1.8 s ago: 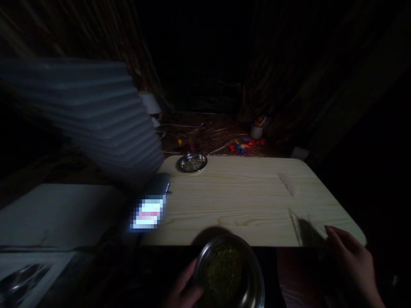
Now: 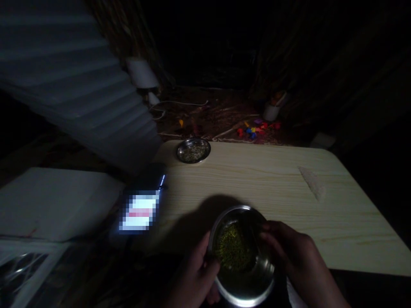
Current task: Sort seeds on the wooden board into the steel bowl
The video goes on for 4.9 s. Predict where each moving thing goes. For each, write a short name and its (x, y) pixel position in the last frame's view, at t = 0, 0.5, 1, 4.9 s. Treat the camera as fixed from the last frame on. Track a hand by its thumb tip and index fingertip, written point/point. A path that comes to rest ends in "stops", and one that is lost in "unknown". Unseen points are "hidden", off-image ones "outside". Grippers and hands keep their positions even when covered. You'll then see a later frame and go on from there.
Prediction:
large steel bowl of green beans: (243, 255) (242, 251) (239, 243) (222, 208)
small steel dish of mixed seeds: (193, 151) (193, 151) (193, 151) (206, 152)
clear plastic set square: (256, 237) (252, 237) (266, 225) hidden
left hand: (217, 256)/(209, 235) (219, 258)/(211, 233) (217, 251)/(209, 231) (194, 156)/(194, 153)
right hand: (265, 236)/(259, 230) (261, 236)/(256, 235) (270, 234)/(270, 235) unknown

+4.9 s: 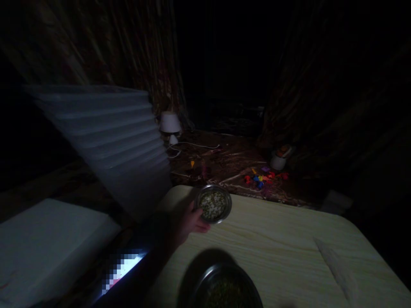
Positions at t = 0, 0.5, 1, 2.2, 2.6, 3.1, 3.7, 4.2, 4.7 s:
small steel dish of mixed seeds: (214, 204) (239, 211) (244, 211) (249, 218) (249, 217) (249, 208) stops
clear plastic set square: hidden (286, 227) (263, 213) (267, 211) (265, 212) (264, 212) (263, 213) stops
left hand: (202, 210)/(202, 204) (225, 216)/(227, 207) (230, 215)/(236, 207) (235, 220)/(237, 213) (235, 217)/(238, 210) (236, 211)/(240, 207) stops

